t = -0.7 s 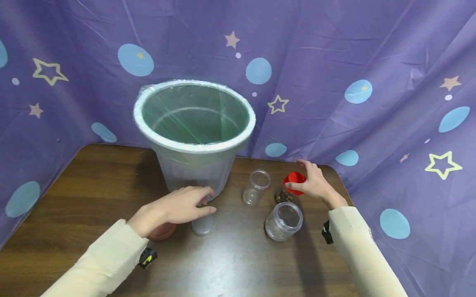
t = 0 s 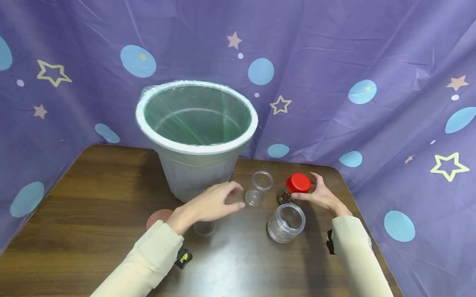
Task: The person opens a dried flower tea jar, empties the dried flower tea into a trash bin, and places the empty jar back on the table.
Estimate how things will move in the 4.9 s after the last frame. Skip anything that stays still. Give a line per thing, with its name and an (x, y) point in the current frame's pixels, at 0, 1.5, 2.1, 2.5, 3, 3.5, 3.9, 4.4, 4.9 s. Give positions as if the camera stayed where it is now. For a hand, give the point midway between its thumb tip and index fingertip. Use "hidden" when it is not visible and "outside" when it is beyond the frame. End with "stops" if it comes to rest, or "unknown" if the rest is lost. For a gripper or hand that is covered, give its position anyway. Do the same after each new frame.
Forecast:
clear plastic jar of dried flower tea: (290, 195) (294, 198) (297, 193) (301, 186) (295, 183) (279, 186) (265, 198) (259, 204) (254, 207)
bright red jar lid: (298, 183) (299, 187) (299, 181) (299, 173) (290, 169) (270, 175) (251, 191) (244, 198) (241, 200)
left hand: (238, 197) (243, 195) (243, 196) (244, 200) (240, 196) (238, 188) (243, 189) (242, 197) (237, 199)
right hand: (298, 182) (287, 197) (290, 191) (291, 186) (283, 182) (266, 190) (253, 203) (247, 208) (242, 211)

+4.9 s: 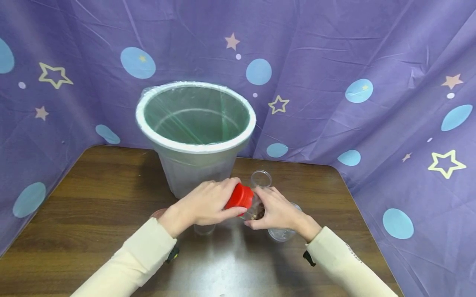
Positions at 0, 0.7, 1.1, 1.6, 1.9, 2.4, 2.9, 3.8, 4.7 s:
clear plastic jar of dried flower tea: (253, 205) (248, 207) (249, 205) (252, 200) (256, 193) (260, 196) stops
bright red jar lid: (239, 198) (237, 199) (240, 194) (238, 191) (239, 188) (243, 192) (242, 197) (241, 191) (243, 194)
left hand: (236, 198) (231, 197) (231, 192) (228, 184) (234, 181) (239, 193) (239, 198) (239, 186) (240, 196)
right hand: (242, 210) (239, 211) (241, 207) (244, 197) (246, 192) (245, 194) (246, 200) (250, 196) (250, 197)

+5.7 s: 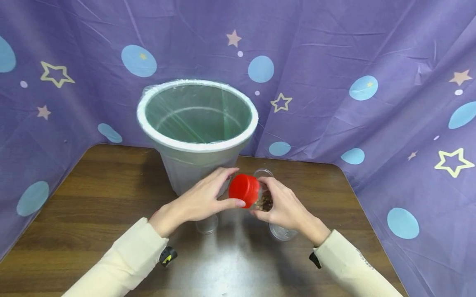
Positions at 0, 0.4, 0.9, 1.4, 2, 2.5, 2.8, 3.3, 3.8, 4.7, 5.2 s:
clear plastic jar of dried flower tea: (262, 196) (264, 197) (262, 199) (262, 195) (262, 196) (264, 198) (265, 197) (265, 195) (265, 194) (282, 181) (282, 180)
left hand: (236, 187) (238, 199) (239, 195) (239, 186) (242, 189) (240, 197) (243, 193) (243, 188) (240, 185) (238, 187) (239, 191)
right hand: (250, 196) (251, 197) (250, 198) (250, 196) (251, 195) (251, 198) (252, 197) (254, 196) (258, 194) (274, 184) (276, 182)

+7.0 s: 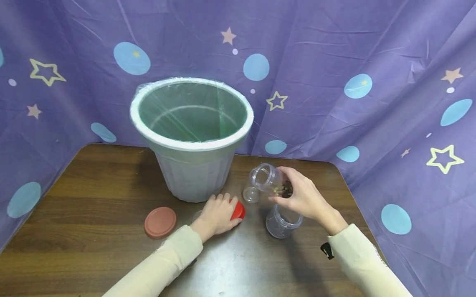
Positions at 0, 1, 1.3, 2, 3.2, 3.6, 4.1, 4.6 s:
left hand: (232, 210) (235, 212) (237, 212) (237, 213) (236, 212) (238, 206) (237, 196) (230, 191)

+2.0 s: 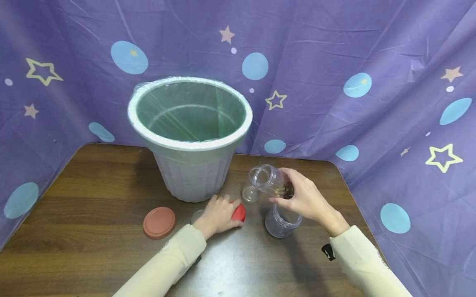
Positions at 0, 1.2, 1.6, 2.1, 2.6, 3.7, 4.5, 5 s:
clear plastic jar of dried flower tea: (275, 182) (278, 182) (278, 182) (280, 180) (281, 176) (286, 167) (289, 160) (290, 156)
left hand: (236, 212) (236, 212) (238, 206) (236, 196) (229, 191) (188, 176) (149, 155) (132, 134)
right hand: (268, 185) (271, 186) (271, 185) (273, 184) (274, 180) (280, 172) (284, 165) (285, 159)

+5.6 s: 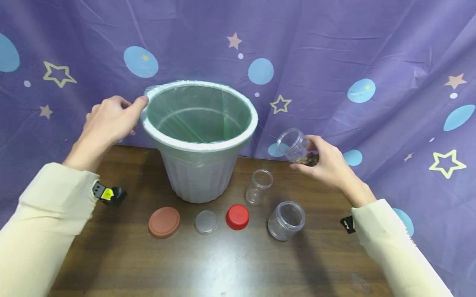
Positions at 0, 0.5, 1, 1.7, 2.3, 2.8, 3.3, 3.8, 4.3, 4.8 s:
clear plastic jar of dried flower tea: (297, 148) (292, 136) (288, 130) (285, 113) (272, 100) (263, 101) (257, 106) (253, 109) (252, 109) (249, 110)
right hand: (292, 153) (288, 142) (284, 135) (282, 120) (272, 105) (263, 105) (256, 107) (253, 109) stops

